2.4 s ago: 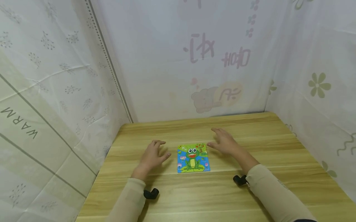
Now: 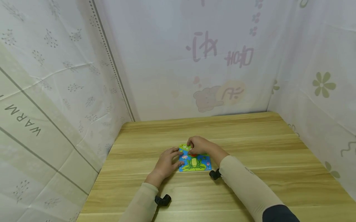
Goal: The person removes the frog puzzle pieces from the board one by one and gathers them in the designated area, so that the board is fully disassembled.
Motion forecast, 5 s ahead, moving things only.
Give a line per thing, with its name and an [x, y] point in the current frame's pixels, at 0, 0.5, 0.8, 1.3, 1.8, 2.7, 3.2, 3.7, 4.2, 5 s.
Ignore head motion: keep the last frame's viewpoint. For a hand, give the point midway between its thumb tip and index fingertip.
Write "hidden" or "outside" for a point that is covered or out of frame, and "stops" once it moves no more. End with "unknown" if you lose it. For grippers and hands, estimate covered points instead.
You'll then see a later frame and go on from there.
green and blue puzzle piece: [185, 149] [185, 149] [185, 149] [185, 149] [185, 148] [185, 148] [187, 147] [194, 146] [201, 145] [210, 145]
right hand: [184, 151] [184, 151] [184, 151] [184, 151] [184, 148] [184, 148] [185, 146] [193, 144] [199, 143] [210, 144]

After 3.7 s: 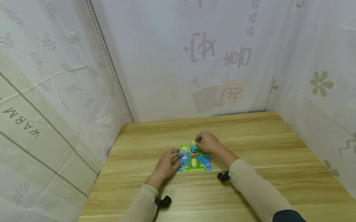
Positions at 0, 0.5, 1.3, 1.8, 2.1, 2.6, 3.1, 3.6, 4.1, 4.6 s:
green and blue puzzle piece: [194, 147] [200, 145] [210, 145] [213, 146] [214, 147] stops
right hand: [192, 145] [199, 143] [209, 144] [212, 144] [213, 145] [213, 145] [214, 144] [213, 145] [213, 144] [210, 143]

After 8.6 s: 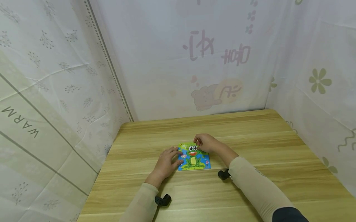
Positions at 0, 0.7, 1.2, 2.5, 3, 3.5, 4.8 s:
frog eyes puzzle piece: [192, 147] [193, 147] [193, 147] [204, 144] [215, 142] [223, 140] [227, 144]
right hand: [192, 147] [193, 147] [193, 146] [206, 143] [216, 141] [224, 140] [228, 144]

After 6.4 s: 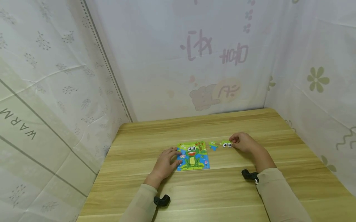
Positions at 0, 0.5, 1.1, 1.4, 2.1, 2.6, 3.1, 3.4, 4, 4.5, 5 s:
right hand: [228, 144] [228, 144] [224, 141] [217, 142] [203, 145] [198, 149] [198, 150] [198, 149] stops

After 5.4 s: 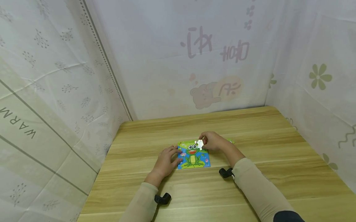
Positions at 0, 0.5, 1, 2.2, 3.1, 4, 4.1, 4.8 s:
green puzzle piece with reeds: [199, 144] [200, 144] [201, 144] [212, 142] [230, 137] [240, 142] stops
right hand: [197, 145] [198, 145] [199, 144] [211, 142] [230, 137] [240, 142] stops

